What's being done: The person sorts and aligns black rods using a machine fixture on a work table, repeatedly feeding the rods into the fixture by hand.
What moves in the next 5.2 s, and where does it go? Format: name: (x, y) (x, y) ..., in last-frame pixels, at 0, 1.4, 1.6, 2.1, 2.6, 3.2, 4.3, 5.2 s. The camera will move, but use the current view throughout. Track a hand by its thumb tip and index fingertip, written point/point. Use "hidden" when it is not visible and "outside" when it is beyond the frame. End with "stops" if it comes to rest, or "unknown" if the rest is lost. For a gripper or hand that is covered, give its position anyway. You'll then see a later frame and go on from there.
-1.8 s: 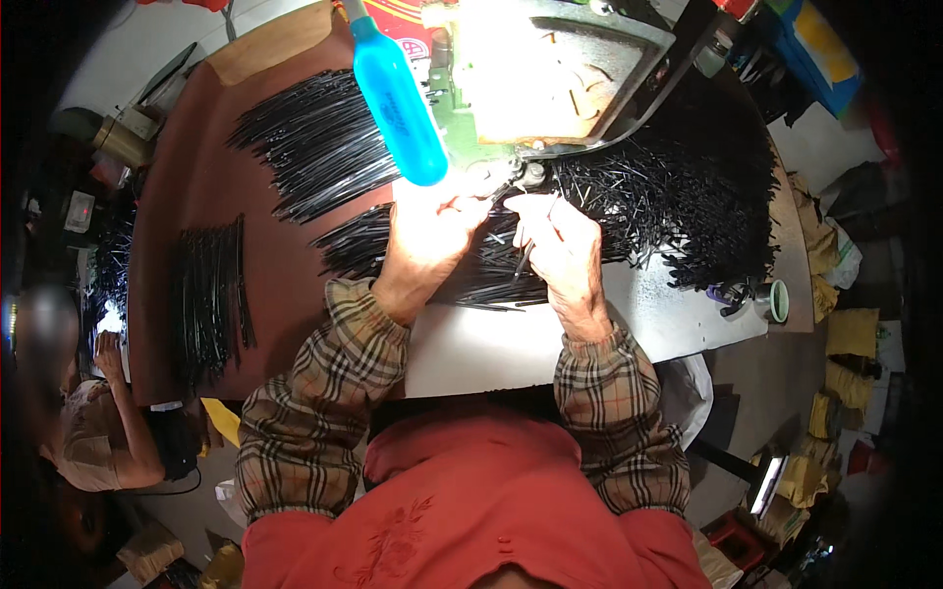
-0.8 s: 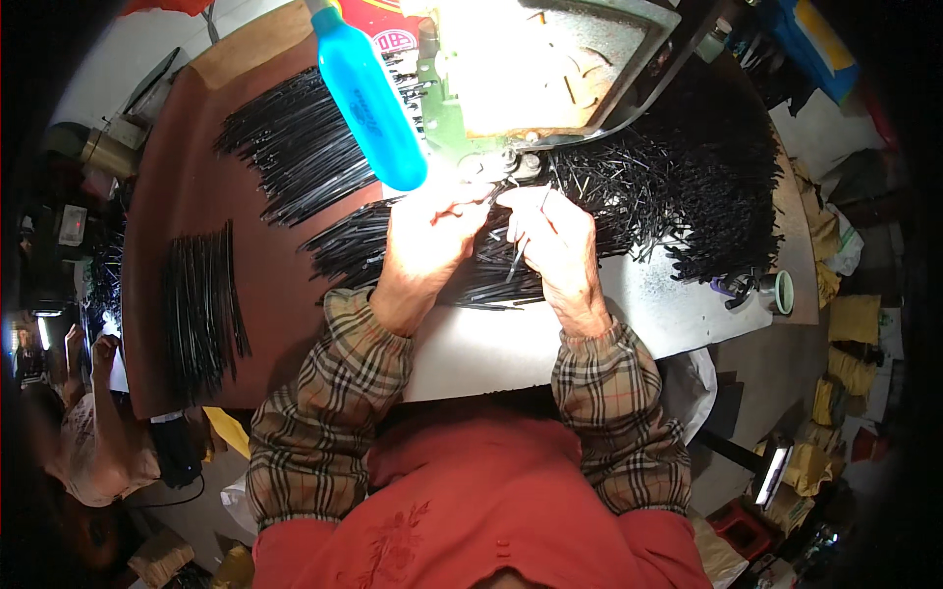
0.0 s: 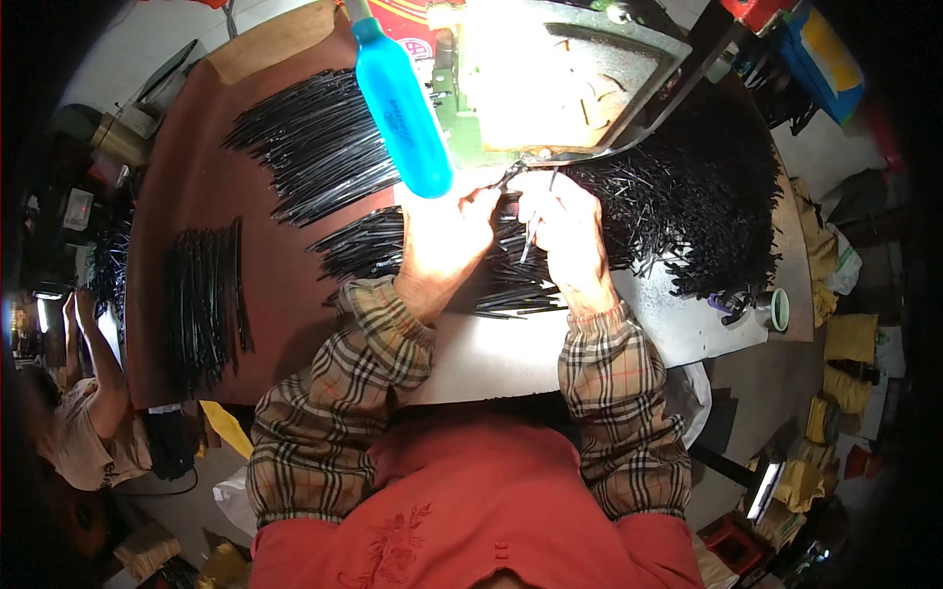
long black channel rod: (495, 187) (485, 201) (490, 198) (491, 193) (501, 168) (500, 167) (506, 295) (481, 316)
short black linked rod: (530, 233) (558, 188) (561, 187) (558, 191) (562, 169) (562, 171) hidden hidden
left hand: (487, 192)/(491, 176) (471, 201)/(473, 194) (479, 195)/(483, 187) (485, 188)/(482, 179) (485, 175)/(483, 162) (481, 157)/(467, 180) (506, 257)/(525, 239) (506, 284)/(511, 259)
right hand: (534, 211)/(517, 191) (559, 185)/(546, 195) (565, 186)/(548, 197) (564, 188)/(547, 193) (576, 171)/(563, 169) (570, 172)/(557, 167) outside (666, 249)/(669, 252)

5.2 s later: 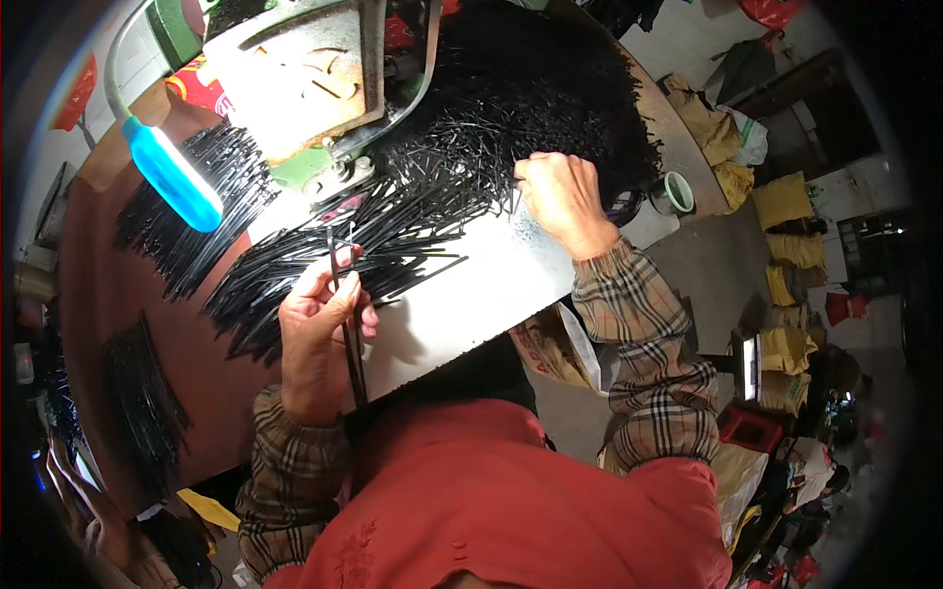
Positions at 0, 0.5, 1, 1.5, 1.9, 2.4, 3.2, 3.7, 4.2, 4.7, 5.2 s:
long black channel rod: (348, 317) (354, 313) (363, 319) (340, 315) (319, 315) (317, 313) (318, 278) (306, 287) (300, 270) (305, 264) (298, 255)
thin black rod with end tip: hidden hidden (486, 225) (431, 289) (396, 299) (385, 304) (387, 269) (396, 271) (356, 279) (363, 276) (355, 272)
left hand: (355, 278)/(359, 253) (358, 277)/(362, 251) (370, 270)/(374, 250) (361, 255)/(358, 223) (349, 246)/(349, 216) (345, 243)/(350, 213) (348, 208)/(337, 190) (334, 245)/(345, 237) (339, 272)/(350, 264) (343, 268)/(353, 252) (344, 252)/(352, 245)
right hand: (525, 180)/(529, 182) (487, 189)/(487, 181) (461, 190)/(460, 179) (382, 229)/(378, 220) (360, 213)/(357, 217) (354, 219)/(350, 222) (360, 176)/(348, 186) (366, 179)/(347, 182) (359, 197)/(343, 202) (364, 195)/(346, 202) (355, 180)/(358, 206)

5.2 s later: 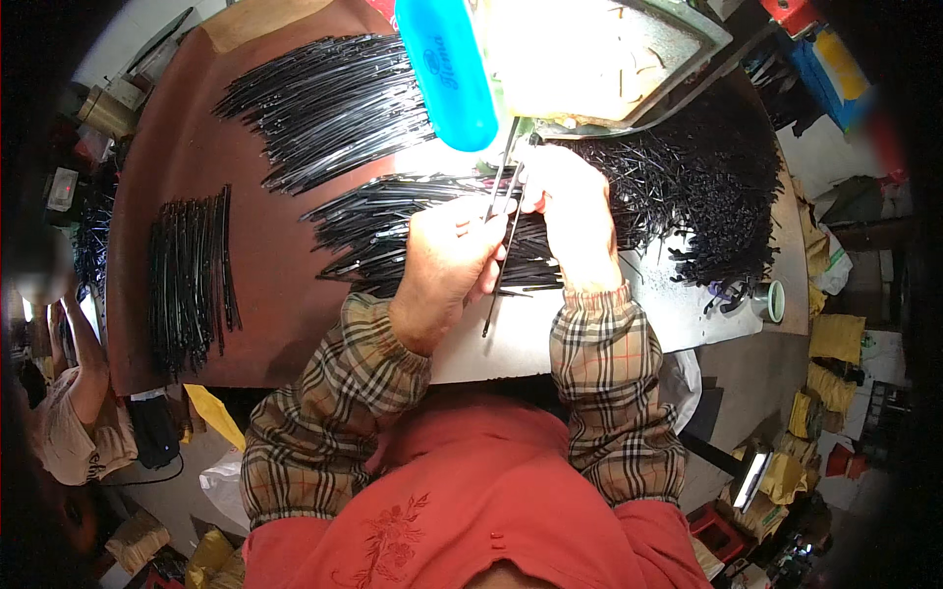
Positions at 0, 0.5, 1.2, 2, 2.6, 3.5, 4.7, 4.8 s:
long black channel rod: (488, 215) (495, 228) (422, 272) (297, 261) (233, 257) stops
thin black rod with end tip: (505, 250) (527, 254) (450, 306) hidden hidden hidden hidden hidden
black channel rod: hidden hidden hidden (506, 283) (479, 294) (489, 292) (496, 273) (501, 263)
left hand: (506, 226)/(512, 222) (511, 232)/(532, 220) (444, 273)/(447, 275) (264, 274)/(249, 242) (472, 299)/(489, 292) (477, 299)/(490, 290) (493, 294)/(514, 283) (495, 285)/(521, 273)
right hand: (547, 163)/(534, 188) (551, 162)/(524, 164) (469, 201)/(464, 202) (631, 263)/(638, 259) (581, 301)/(573, 288) (530, 305)/(534, 303) (577, 312)/(579, 310) (554, 301)/(554, 295)

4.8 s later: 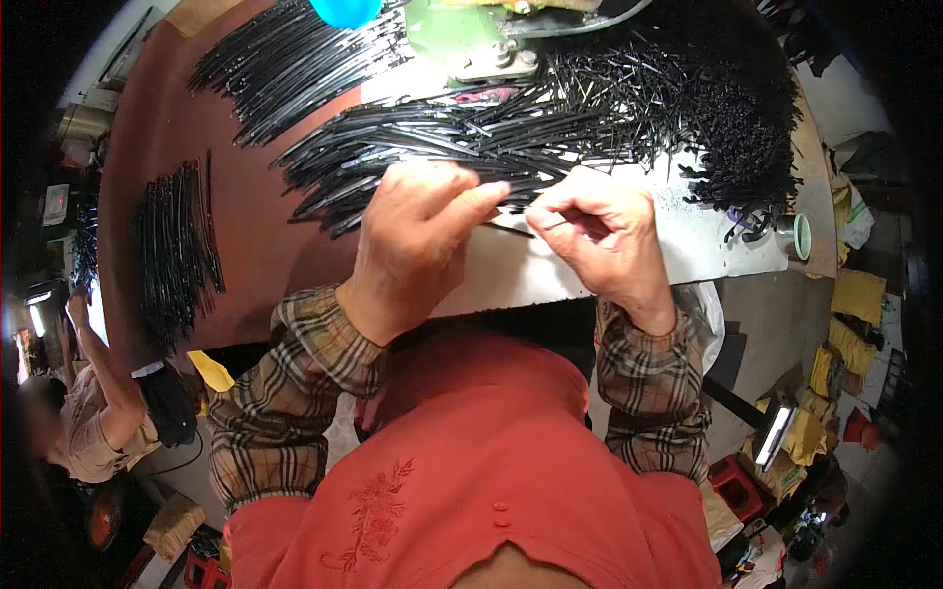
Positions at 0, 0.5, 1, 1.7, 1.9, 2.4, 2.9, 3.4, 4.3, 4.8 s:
black channel rod: (483, 186) (448, 115) (452, 106) (467, 103) (483, 77) (486, 69) (489, 71) (485, 65) (538, 129) (544, 144)
left hand: (471, 206)/(496, 189) (462, 125)/(462, 113) (463, 111)/(467, 96) (463, 107)/(469, 89) (468, 87)/(478, 72) (466, 75)/(471, 66) (458, 74)/(474, 62) (459, 83)/(475, 56) (511, 123)/(516, 121) (358, 94)/(361, 83)
right hand: (542, 221)/(542, 214) (516, 162)/(493, 131) (511, 112)/(498, 87) (519, 106)/(507, 99) (517, 85)/(506, 80) (524, 72)/(513, 66) (524, 75)/(517, 67) (526, 71)/(517, 67) (559, 104)/(542, 99) (547, 87)/(536, 89)

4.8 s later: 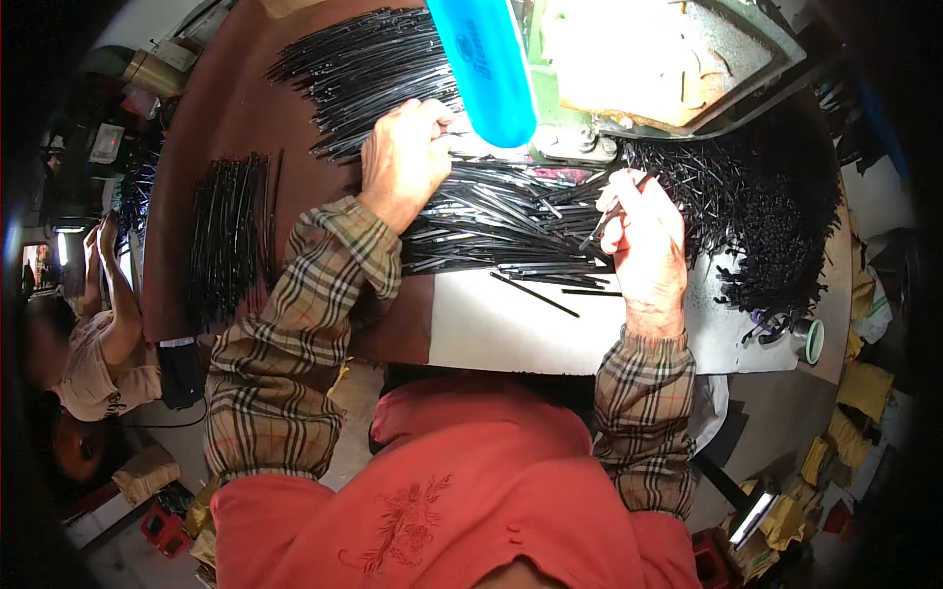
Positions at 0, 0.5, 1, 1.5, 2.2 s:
black channel rod: (604, 225) (595, 227) (589, 232) (584, 231) (583, 224)
long black channel rod: (449, 131) (527, 148) (559, 174) (555, 173) (551, 169)
left hand: (445, 137)/(450, 127) (502, 150)/(516, 135) (551, 190)/(553, 170) (552, 191)/(550, 174) (541, 184)/(551, 161)
right hand: (622, 181)/(611, 178) (598, 193)/(583, 183) (596, 186)/(582, 177) (593, 186)/(580, 176) (591, 176)/(578, 165)

